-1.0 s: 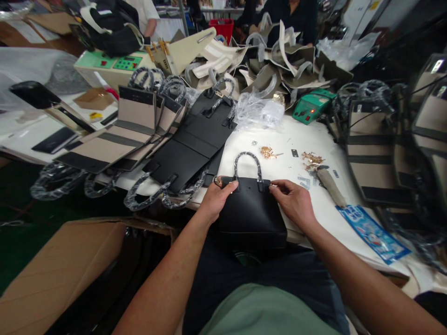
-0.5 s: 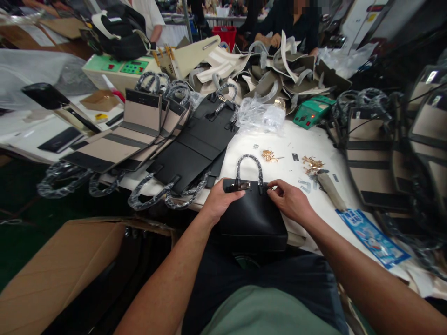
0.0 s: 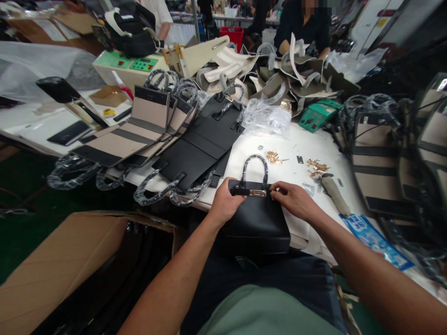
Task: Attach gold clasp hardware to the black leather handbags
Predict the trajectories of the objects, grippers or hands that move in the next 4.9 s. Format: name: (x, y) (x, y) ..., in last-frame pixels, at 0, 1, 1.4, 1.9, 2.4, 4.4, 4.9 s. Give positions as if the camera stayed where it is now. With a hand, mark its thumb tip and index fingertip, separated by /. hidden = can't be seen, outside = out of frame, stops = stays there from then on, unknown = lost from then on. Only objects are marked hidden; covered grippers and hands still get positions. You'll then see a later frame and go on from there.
black leather handbag with gold clasp: (256, 219) (256, 217) (255, 216) (255, 217) (257, 225) hidden (258, 209)
right hand: (274, 193)/(270, 193) (273, 191)/(274, 178) (270, 190)/(272, 186) (271, 195)/(270, 192) (280, 201)/(276, 193) (300, 179)/(293, 180) (309, 176)/(302, 175)

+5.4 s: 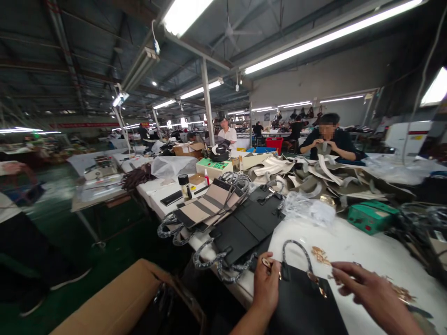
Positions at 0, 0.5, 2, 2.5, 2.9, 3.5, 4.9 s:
black leather handbag with gold clasp: (307, 305) (293, 308) (297, 305) (293, 302) (294, 302) (297, 306) (299, 314)
small gold clasp piece: (331, 270) (285, 266) (288, 267) (286, 267) (288, 269) (288, 272) (288, 273)
left hand: (276, 261)/(278, 263) (287, 274)/(285, 264) (289, 274)/(284, 272) (287, 274)/(281, 273) (290, 275)/(283, 274) (291, 279)/(284, 277) (287, 274)/(285, 272)
right hand: (324, 270)/(320, 271) (285, 265)/(283, 272) (292, 269)/(289, 274) (290, 269)/(287, 276) (291, 268)/(291, 280) stops

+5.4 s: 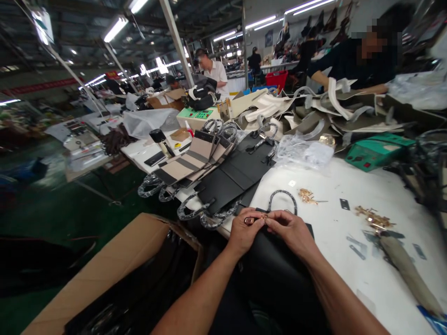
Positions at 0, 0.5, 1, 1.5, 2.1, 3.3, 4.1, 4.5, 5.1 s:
black leather handbag with gold clasp: (271, 259) (270, 261) (273, 261) (272, 262) (281, 275) (290, 267) (288, 267) stops
left hand: (264, 220)/(265, 218) (264, 221)/(265, 219) (266, 221)/(267, 221) (264, 220)/(265, 219) (265, 224)/(262, 212) (288, 235)/(289, 226) (282, 230)/(287, 228) stops
right hand: (267, 219)/(267, 221) (269, 219)/(268, 220) (270, 213)/(268, 220) (268, 216)/(266, 211) (290, 226)/(287, 223) (321, 237)/(316, 229) (306, 234)/(297, 230) (303, 237)/(295, 233) (305, 236)/(297, 235)

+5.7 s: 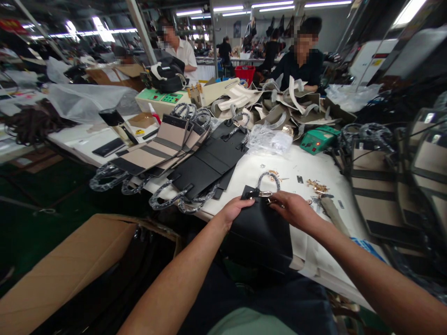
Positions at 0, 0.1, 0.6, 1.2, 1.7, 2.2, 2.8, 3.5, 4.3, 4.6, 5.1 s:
black leather handbag with gold clasp: (261, 232) (261, 232) (261, 231) (261, 232) (260, 232) (262, 237) (241, 255) (252, 245) (247, 239) (243, 242) (248, 240)
left hand: (255, 203)/(259, 201) (255, 203)/(260, 201) (256, 203)/(260, 201) (255, 204)/(259, 201) (256, 203)/(259, 201) (254, 210)/(260, 206) (219, 219)/(227, 210) (236, 219)/(239, 212) (228, 219)/(224, 209) (220, 268)/(232, 242) (231, 222)/(215, 198)
right hand: (273, 205)/(268, 205) (272, 205)/(268, 204) (269, 204)/(268, 205) (266, 203)/(265, 205) (266, 204)/(263, 204) (279, 207)/(280, 186) (305, 214)/(318, 175) (270, 213)/(274, 194) (270, 205)/(270, 191) (268, 196)/(269, 183) (270, 206)/(268, 192)

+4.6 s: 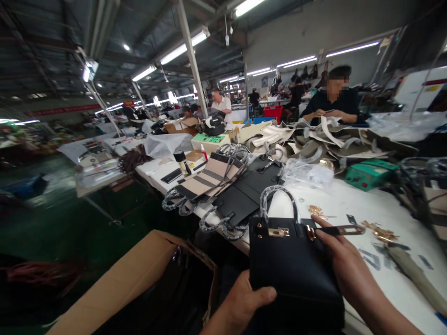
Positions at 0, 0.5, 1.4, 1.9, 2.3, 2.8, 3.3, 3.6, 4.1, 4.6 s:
black leather handbag with gold clasp: (293, 274) (297, 277) (306, 277) (297, 282) (293, 280) (292, 278) stops
hand tool with wrapped handle: (416, 276) (416, 276) (416, 265) (326, 285) (317, 274) (318, 277) (315, 273) stops
left hand: (275, 293)/(282, 272) (277, 253)/(259, 225) (289, 253)/(295, 244) (290, 254)/(295, 252) (287, 255)/(298, 252) (287, 255)/(297, 249) (286, 254)/(297, 252) (286, 254)/(298, 254) (285, 255)/(297, 254) (283, 242)/(289, 238)
right hand: (316, 229)/(315, 216) (319, 241)/(315, 227) (405, 264)/(417, 257) (328, 279)/(322, 266) (313, 265)/(310, 265) (312, 277)/(314, 266) (308, 272)/(308, 261) (308, 271)/(309, 262) (307, 269)/(308, 260) (313, 275)/(308, 261)

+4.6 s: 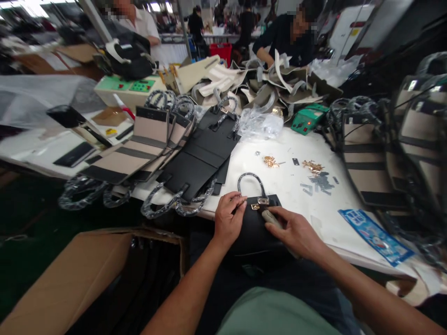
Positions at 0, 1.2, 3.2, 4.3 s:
black leather handbag with gold clasp: (254, 233) (290, 282) hidden hidden
unfinished black leather handbag: (203, 154) (203, 154) (207, 158) (296, 230)
hand tool with wrapped handle: (274, 221) hidden hidden (374, 206)
left hand: (243, 204)/(248, 198) outside/(267, 291) (204, 146)/(191, 137) (259, 209)/(231, 174)

